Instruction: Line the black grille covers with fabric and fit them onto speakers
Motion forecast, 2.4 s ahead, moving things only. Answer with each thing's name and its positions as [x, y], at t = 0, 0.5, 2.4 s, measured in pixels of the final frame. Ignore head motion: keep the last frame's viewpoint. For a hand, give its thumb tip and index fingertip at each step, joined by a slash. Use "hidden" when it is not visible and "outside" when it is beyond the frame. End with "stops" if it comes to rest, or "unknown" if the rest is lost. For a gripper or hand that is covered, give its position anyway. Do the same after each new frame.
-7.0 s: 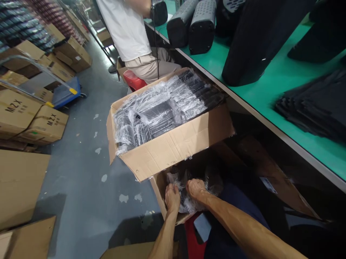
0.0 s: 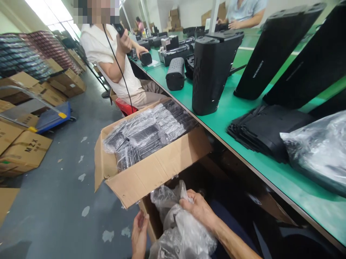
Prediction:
crumpled clear plastic bags: [180, 229] [190, 217] hidden
left hand: [148, 214]/[145, 212] [189, 247]/[166, 200] unknown
right hand: [180, 200]/[186, 206] [188, 207]/[188, 203] unknown

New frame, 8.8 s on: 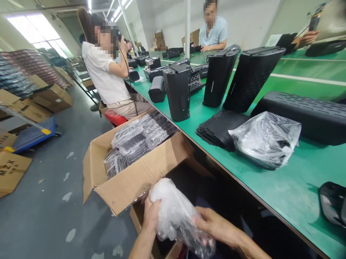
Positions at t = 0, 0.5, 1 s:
crumpled clear plastic bags: [176, 214] [174, 208] [200, 238]
right hand: [190, 221]/[193, 226] [179, 249]/[179, 235] [194, 213]/[192, 215]

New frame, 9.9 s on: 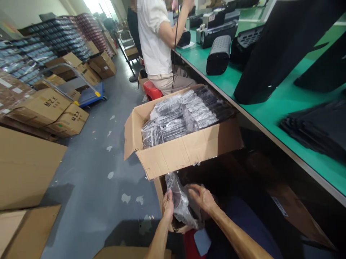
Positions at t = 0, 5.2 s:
left hand: [171, 190]/[170, 189] [176, 192]/[182, 196]

